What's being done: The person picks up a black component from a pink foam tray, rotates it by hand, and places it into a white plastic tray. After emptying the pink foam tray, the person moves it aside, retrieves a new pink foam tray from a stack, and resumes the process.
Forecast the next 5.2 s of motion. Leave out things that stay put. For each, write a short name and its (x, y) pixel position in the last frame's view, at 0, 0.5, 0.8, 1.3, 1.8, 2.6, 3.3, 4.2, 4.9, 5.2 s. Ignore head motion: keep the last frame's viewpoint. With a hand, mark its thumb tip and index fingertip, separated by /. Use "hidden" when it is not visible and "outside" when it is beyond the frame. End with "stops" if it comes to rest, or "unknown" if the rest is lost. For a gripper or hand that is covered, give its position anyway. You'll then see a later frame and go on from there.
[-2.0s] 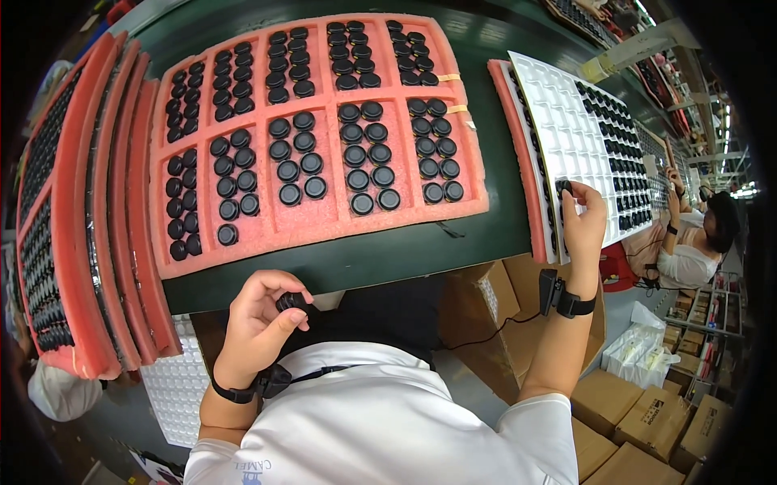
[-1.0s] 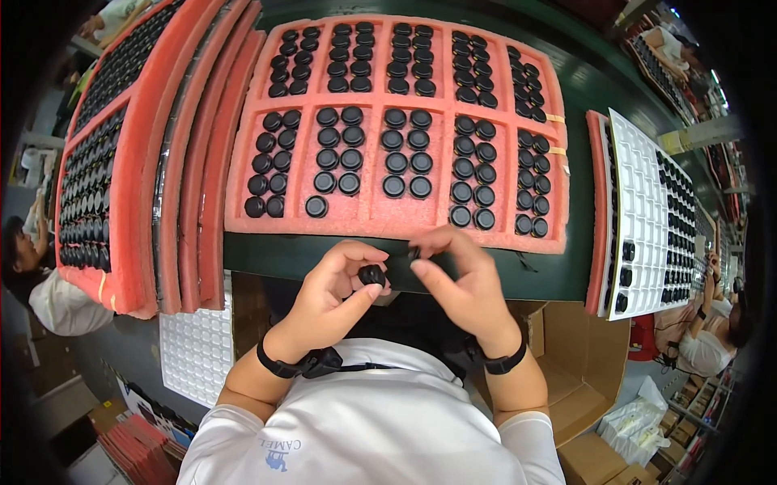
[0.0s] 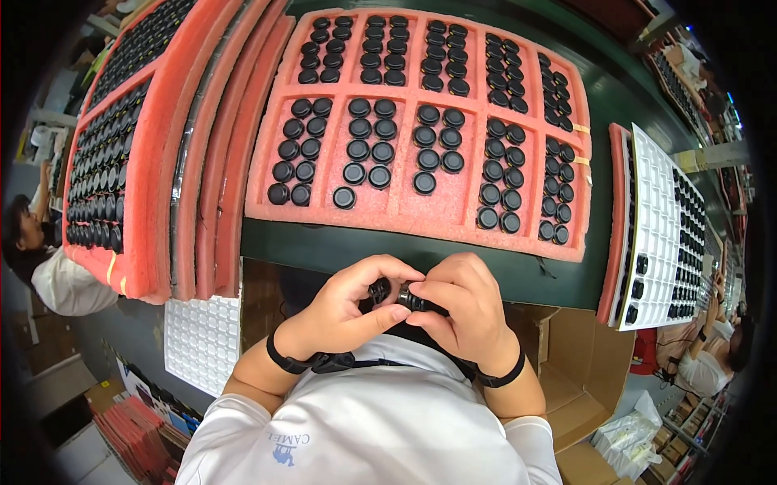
black round component: (410, 296) (416, 295) (417, 300) (419, 310) (419, 316) (416, 312) (438, 287) (645, 238) stops
black oval cap with white logo: (424, 298) (465, 292) (460, 302) (455, 308) (452, 314) (433, 313) (454, 290) (647, 238) stops
black oval cap with white logo: (379, 291) (390, 298) (393, 297) (398, 304) (396, 308) (393, 305) (408, 284) (413, 282) (428, 281) (416, 281)
left hand: (404, 311)/(414, 279) (418, 315)/(427, 278) (423, 326)/(419, 283) (426, 333)/(425, 294) (419, 340)/(422, 301) (418, 336)/(416, 297) (435, 313)/(439, 275) (423, 300)/(426, 277) (423, 297)/(435, 269) (410, 297)/(413, 264)
right hand: (409, 314)/(422, 282) (496, 268)/(458, 268) (484, 294)/(460, 278) (461, 299)/(444, 284) (462, 301)/(448, 285) (439, 331)/(433, 284) (457, 306)/(465, 280) (648, 244)/(651, 242) (543, 277)/(552, 260) (423, 297)/(427, 276)

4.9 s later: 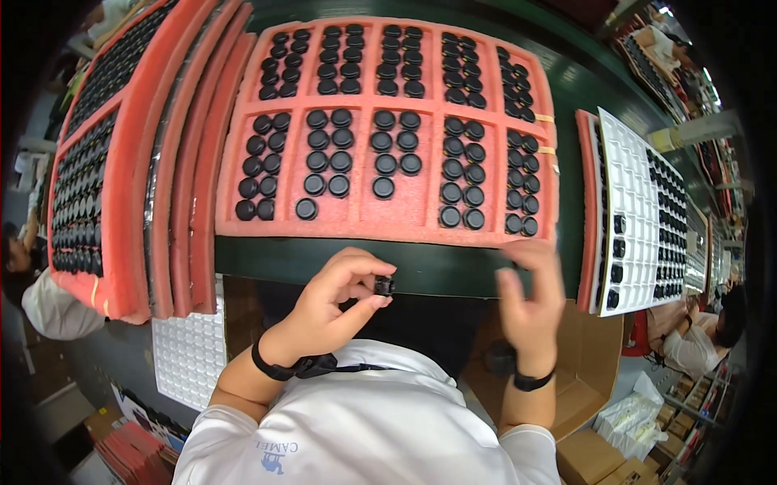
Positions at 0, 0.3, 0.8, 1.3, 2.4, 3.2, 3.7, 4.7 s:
black round component: (382, 187) (382, 187) (382, 187) (350, 287) (370, 299) (370, 313) (372, 316) (366, 308)
black oval cap with white logo: (384, 286) (372, 288) (380, 200) (345, 289) (408, 293) (397, 311) (397, 314) (377, 308)
black oval cap with white logo: hidden hidden (308, 276) (303, 290) (335, 300) (337, 311) (341, 311) (330, 305)
left hand: (381, 302)/(389, 274) (366, 305)/(365, 271) (324, 284)/(331, 267) (326, 296)/(334, 270) (346, 308)/(373, 290) (377, 338)/(367, 297) (378, 342)/(368, 301) (365, 337)/(356, 292)
right hand: (505, 271)/(513, 253) (380, 303)/(382, 282) (383, 209)/(385, 191) (345, 297)/(343, 278) (433, 276)/(394, 275) (394, 304)/(378, 285) (401, 304)/(389, 289) (367, 329)/(375, 293)

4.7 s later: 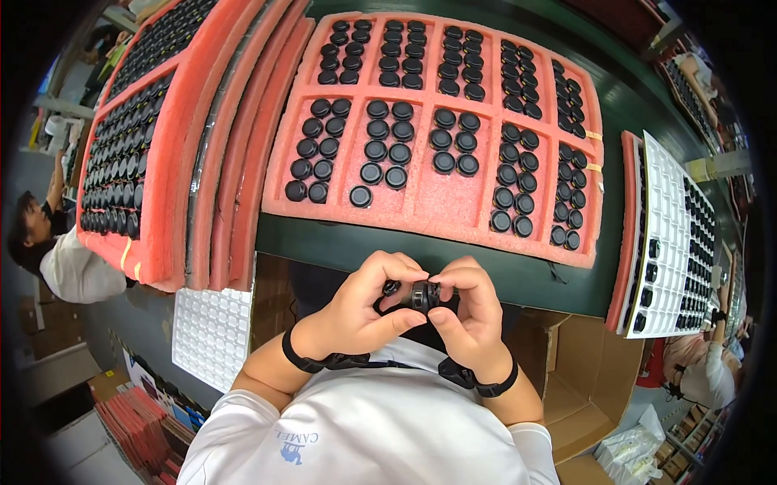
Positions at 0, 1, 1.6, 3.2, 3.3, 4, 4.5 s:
black round component: (420, 296) (663, 320) (650, 318) stops
black round component: (378, 130) (378, 130) (378, 130) (390, 212) (391, 222) (440, 287) (431, 291)
black oval cap with white logo: (433, 296) (666, 319) (651, 318) stops
black oval cap with white logo: (390, 287) (443, 269) hidden (295, 232) (297, 230) (393, 286) (402, 284)
left hand: (420, 322)/(417, 277) (455, 275)/(463, 272) (448, 282)/(454, 279) (320, 236)/(328, 222) (321, 232)/(331, 215) (424, 296)/(435, 268) (436, 289)/(433, 277)
right hand: (423, 315)/(435, 280) (664, 328)/(669, 323) (656, 322)/(667, 315) (353, 226)/(352, 182) (354, 237)/(356, 190) (430, 324)/(448, 261) (427, 320)/(444, 270)

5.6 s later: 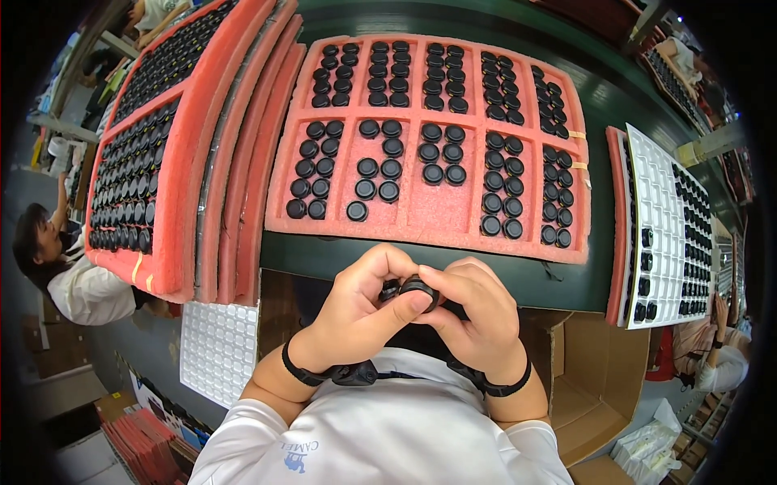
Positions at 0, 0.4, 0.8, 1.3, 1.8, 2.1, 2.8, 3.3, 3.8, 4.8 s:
black round component: (419, 295) (431, 298) (420, 298) (435, 298) (433, 302) (415, 265) (405, 257) (414, 278) (420, 293) (420, 294)
black oval cap with white logo: (390, 289) (392, 298) (389, 292) hidden hidden hidden (433, 275) (437, 267) (433, 292) (430, 294)
left hand: (423, 303)/(419, 280) (424, 314)/(428, 286) (423, 298)/(421, 282) (406, 279)/(425, 286) (411, 281)/(435, 278) (395, 249)/(437, 254) (380, 249)/(415, 245) (409, 293)/(413, 259) (417, 311)/(419, 275) (420, 315)/(416, 277)
right hand: (411, 318)/(425, 270) (421, 322)/(435, 268) (412, 320)/(424, 274) (425, 323)/(437, 268) (424, 328)/(436, 272) (427, 299)/(444, 250) (432, 288)/(447, 268) (436, 277)/(450, 262) (427, 293)/(433, 273) (444, 290)/(432, 271)

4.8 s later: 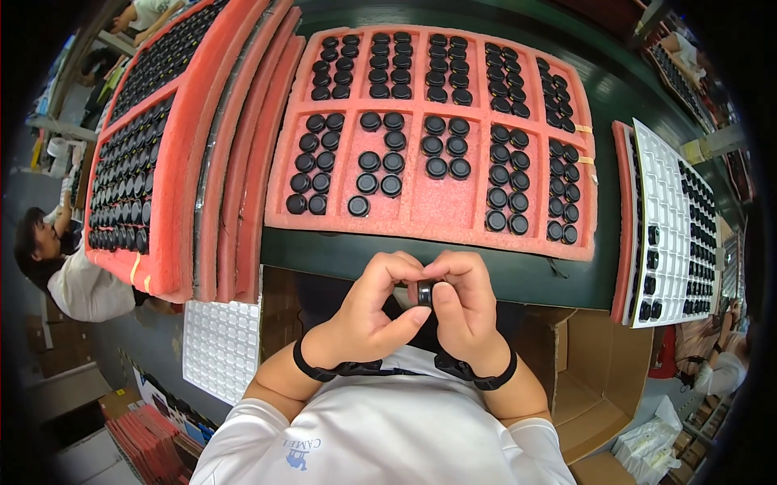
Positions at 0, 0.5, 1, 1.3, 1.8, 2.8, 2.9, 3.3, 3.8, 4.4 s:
black round component: (424, 293) (427, 298) (422, 303) (420, 300) (413, 300) (654, 282) (670, 289) (662, 276) (662, 271) hidden
black oval cap with white logo: (433, 293) (437, 298) (445, 301) (452, 296) (428, 300) (656, 284) (672, 289) (665, 276) (665, 271) hidden
left hand: (423, 315)/(419, 275) (424, 323)/(424, 282) (424, 324)/(420, 284) (423, 322)/(419, 282) (416, 324)/(411, 279) (461, 282)/(466, 258) (458, 280)/(465, 258) (452, 277)/(460, 259) (464, 271)/(472, 257) (344, 217)/(341, 193)
right hand: (448, 289)/(435, 269) (449, 288)/(435, 276) (457, 285)/(439, 275) (452, 289)/(437, 273) (445, 319)/(435, 277) (653, 293)/(661, 287) (667, 296)/(673, 292) (665, 281)/(669, 279) (665, 280)/(672, 276) (699, 160)/(704, 137)

